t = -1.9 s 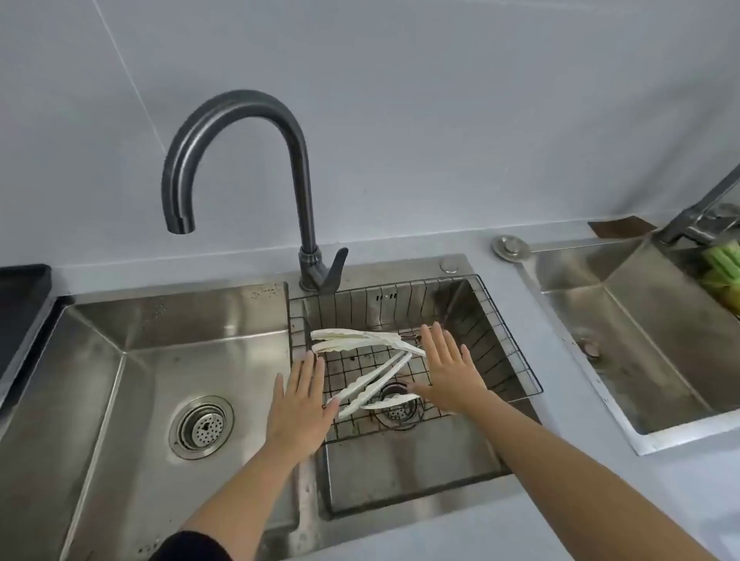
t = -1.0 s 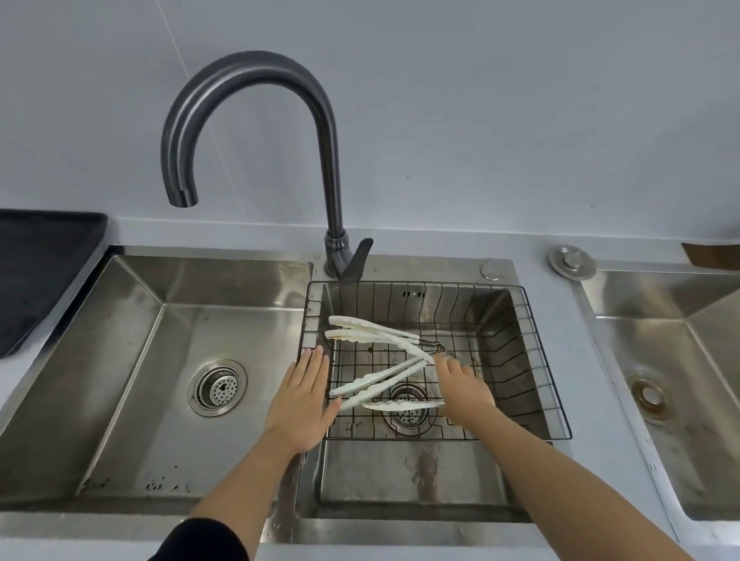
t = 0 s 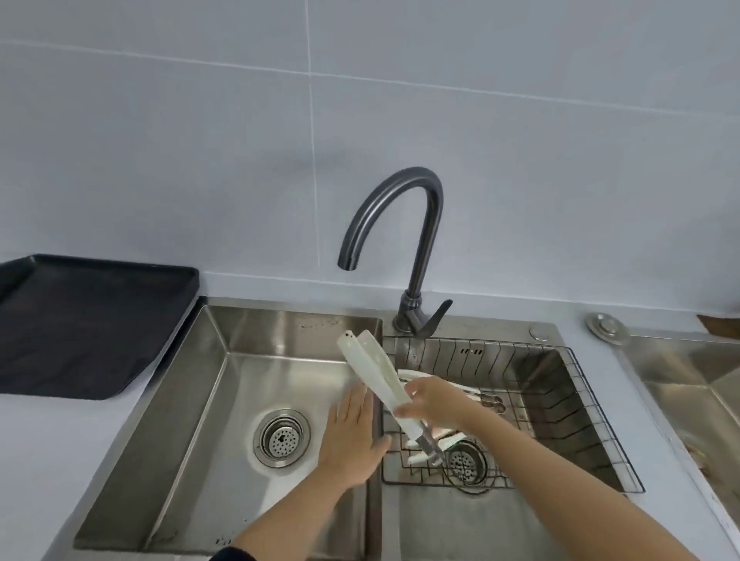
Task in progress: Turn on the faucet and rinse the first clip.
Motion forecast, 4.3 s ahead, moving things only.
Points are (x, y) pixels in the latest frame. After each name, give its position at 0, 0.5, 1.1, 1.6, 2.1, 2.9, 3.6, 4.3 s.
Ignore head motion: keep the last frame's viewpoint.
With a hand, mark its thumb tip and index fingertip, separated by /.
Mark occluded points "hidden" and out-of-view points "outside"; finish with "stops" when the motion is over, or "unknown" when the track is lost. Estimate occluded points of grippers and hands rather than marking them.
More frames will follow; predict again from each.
white tongs with metal hinge: (387, 391) (308, 378) (315, 362) (323, 362) (328, 365) (341, 366) (334, 380) (322, 367)
left hand: (387, 426)/(369, 381) (323, 369)/(330, 381) (323, 354)/(331, 368) (331, 357)/(338, 370) (336, 358)/(342, 372) (353, 373)/(351, 378) (347, 378)/(346, 391) (326, 373)/(331, 383)
right hand: (395, 412)/(400, 407) (300, 382)/(294, 402) (431, 289)/(450, 300) (447, 307)/(436, 317) (446, 314)/(434, 321) (363, 366)/(353, 356) (338, 360)/(344, 348) (319, 356)/(339, 349)

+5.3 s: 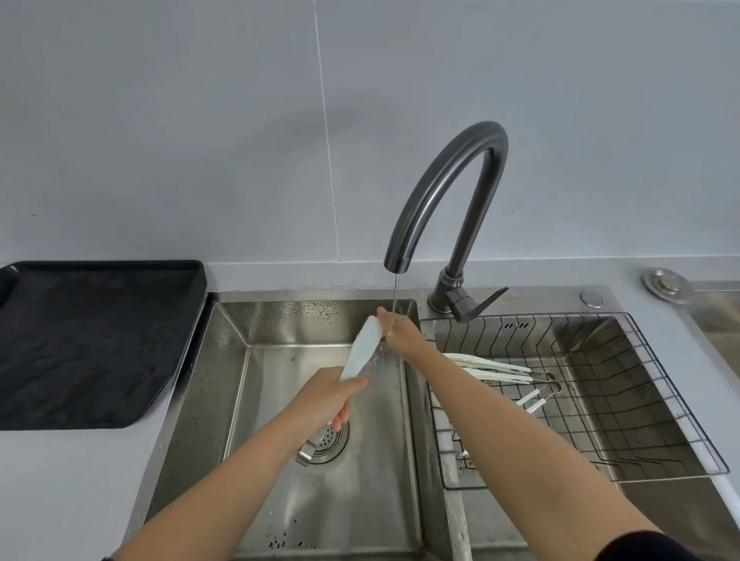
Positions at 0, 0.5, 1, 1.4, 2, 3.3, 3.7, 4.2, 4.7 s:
white tongs with metal hinge: (350, 372) (345, 363) (374, 356) (379, 355) (378, 360) (353, 380) (361, 376) (349, 369) (361, 349)
left hand: (364, 375)/(361, 387) (334, 346)/(323, 367) (383, 361)/(376, 352) (388, 368)/(391, 361) (374, 374)/(384, 389) (353, 405)/(343, 411) (360, 402)/(353, 408) (354, 389)/(345, 396) (360, 384)/(351, 351)
right hand: (377, 306)/(372, 335) (360, 358)/(354, 367) (361, 343)/(358, 345) (398, 352)/(388, 356) (371, 374)/(370, 346) (366, 301)/(376, 321) (380, 299)/(382, 320) (395, 293)/(379, 318) (364, 342)/(385, 312)

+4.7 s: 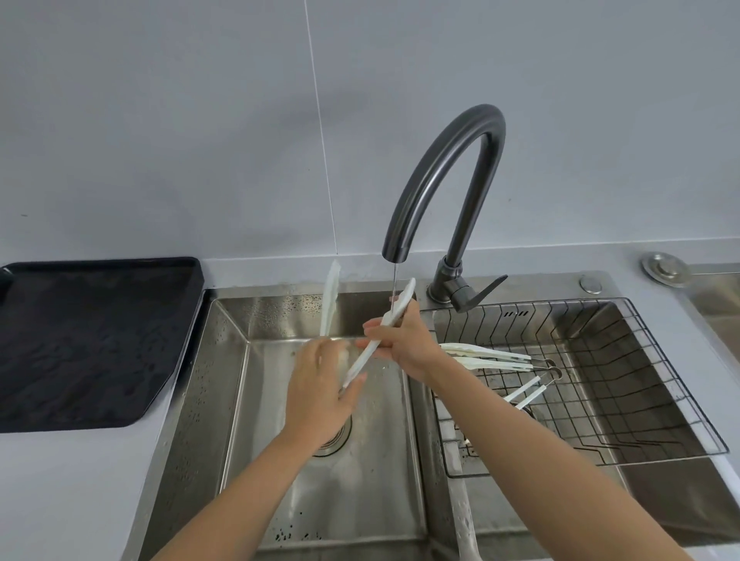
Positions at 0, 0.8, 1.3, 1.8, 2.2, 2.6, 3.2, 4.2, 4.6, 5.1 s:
white tongs with metal hinge: (361, 341) (333, 336) (340, 322) (332, 326) (329, 317) (326, 316) (301, 329) (387, 353) (378, 365) (342, 370)
left hand: (361, 376)/(350, 343) (343, 374)/(338, 379) (327, 353)/(327, 351) (317, 353)/(312, 355) (304, 339)/(297, 343) (309, 337)/(312, 329) (286, 331)/(282, 340) (366, 356)/(365, 370) (355, 367)/(352, 384) (314, 375)/(317, 392)
right hand: (364, 334)/(384, 304) (393, 293)/(369, 313) (390, 326)/(396, 315) (354, 334)/(398, 330) (393, 316)/(378, 317) (385, 316)/(377, 310) (373, 314)/(358, 312) (403, 330)/(405, 276) (378, 337)/(406, 316) (389, 323)/(367, 328)

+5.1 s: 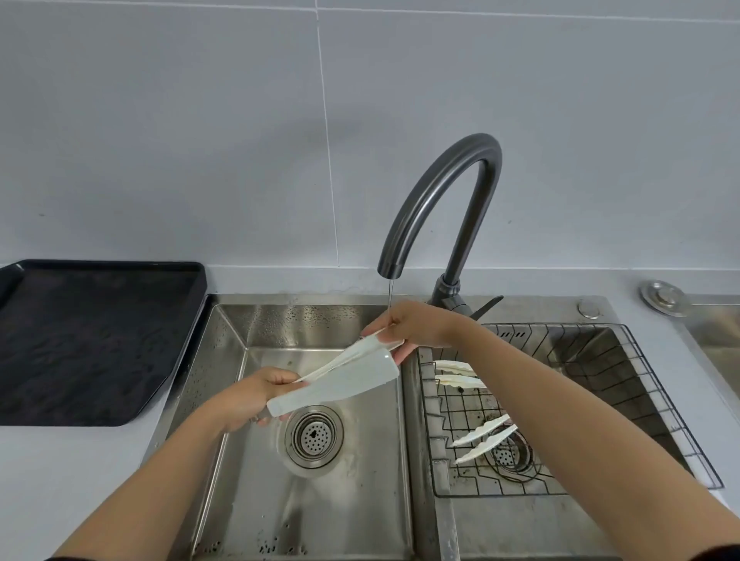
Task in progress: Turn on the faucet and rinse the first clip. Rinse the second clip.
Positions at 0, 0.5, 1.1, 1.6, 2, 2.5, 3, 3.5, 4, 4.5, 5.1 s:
white tongs with metal hinge: (333, 381) (339, 374) (316, 365) (338, 427) (346, 476) (363, 484) stops
white tongs with metal hinge: (465, 383) (465, 383) (465, 383) (465, 383) (465, 383) (465, 383) (465, 383) (465, 383) (487, 386) (523, 397) (459, 418)
left hand: (308, 384)/(309, 402) (322, 371)/(313, 391) (290, 381)/(303, 387) (311, 437)/(318, 429) (333, 510)/(336, 503) (353, 516)/(358, 523) (396, 429)/(390, 405) (459, 427)/(441, 386) (456, 427)/(441, 387) (452, 426)/(439, 386) (439, 444)/(432, 406)
right hand: (384, 337)/(362, 341) (363, 342)/(379, 328) (379, 315)/(363, 309) (373, 399)/(380, 393) (369, 455)/(376, 447) (371, 469)/(379, 471) (403, 419)/(412, 405) (531, 427)/(517, 377) (515, 412)/(492, 370) (549, 426)/(530, 373) (464, 418)/(467, 431)

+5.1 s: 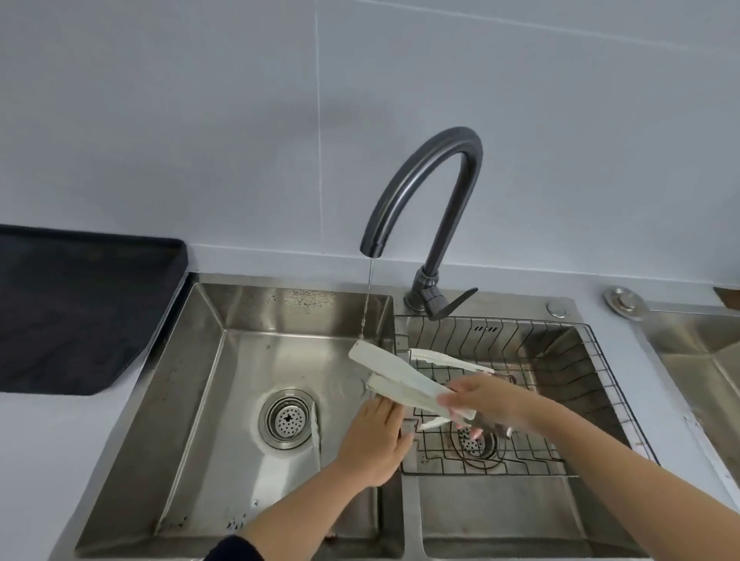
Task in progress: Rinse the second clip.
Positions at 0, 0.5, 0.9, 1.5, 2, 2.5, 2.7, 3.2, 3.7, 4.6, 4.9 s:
white tongs with metal hinge: (425, 391) (345, 352) (353, 351) (356, 357) (354, 368) (342, 374) (341, 376) (334, 385) (337, 378) (332, 357) (327, 353)
left hand: (408, 425)/(403, 390) (343, 361)/(355, 368) (364, 339)/(371, 353) (371, 348)/(376, 353) (365, 363)/(373, 371) (354, 370)/(358, 379) (353, 374)/(356, 385) (344, 385)/(342, 395) (346, 375)/(345, 388) (313, 360)/(299, 337) (324, 344)/(332, 349)
right hand: (432, 398)/(434, 412) (346, 363)/(342, 378) (347, 363)/(336, 368) (357, 350)/(360, 342) (349, 328)/(359, 346) (351, 324)/(348, 353) (336, 335)/(347, 351) (364, 317)/(355, 349) (370, 306)/(357, 337) (362, 330)/(359, 334) (351, 330)/(348, 339)

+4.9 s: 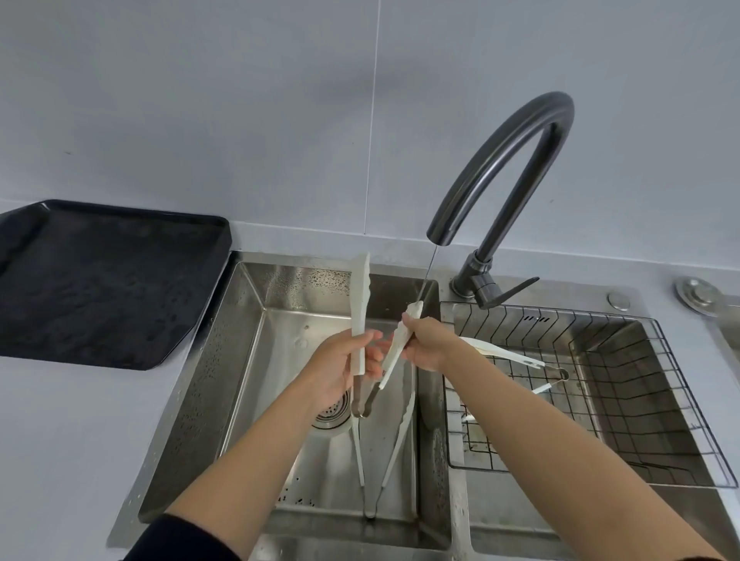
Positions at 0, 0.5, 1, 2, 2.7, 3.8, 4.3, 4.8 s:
white tongs with metal hinge: (377, 341) (401, 340) (404, 354) (399, 355) (377, 365) (371, 322) (362, 309) (348, 302)
left hand: (373, 332)/(382, 337) (419, 346)/(417, 347) (411, 374)/(417, 371) (411, 373)/(414, 371) (389, 380)/(389, 386) (357, 336)/(358, 346) (343, 299)/(342, 309) (326, 294)/(323, 301)
right hand: (398, 316)/(393, 325) (407, 319)/(426, 298) (393, 331)/(411, 331) (393, 308)/(408, 308) (395, 286)/(401, 310) (406, 307)/(406, 298) (404, 314)/(417, 314) (385, 309)/(395, 315)

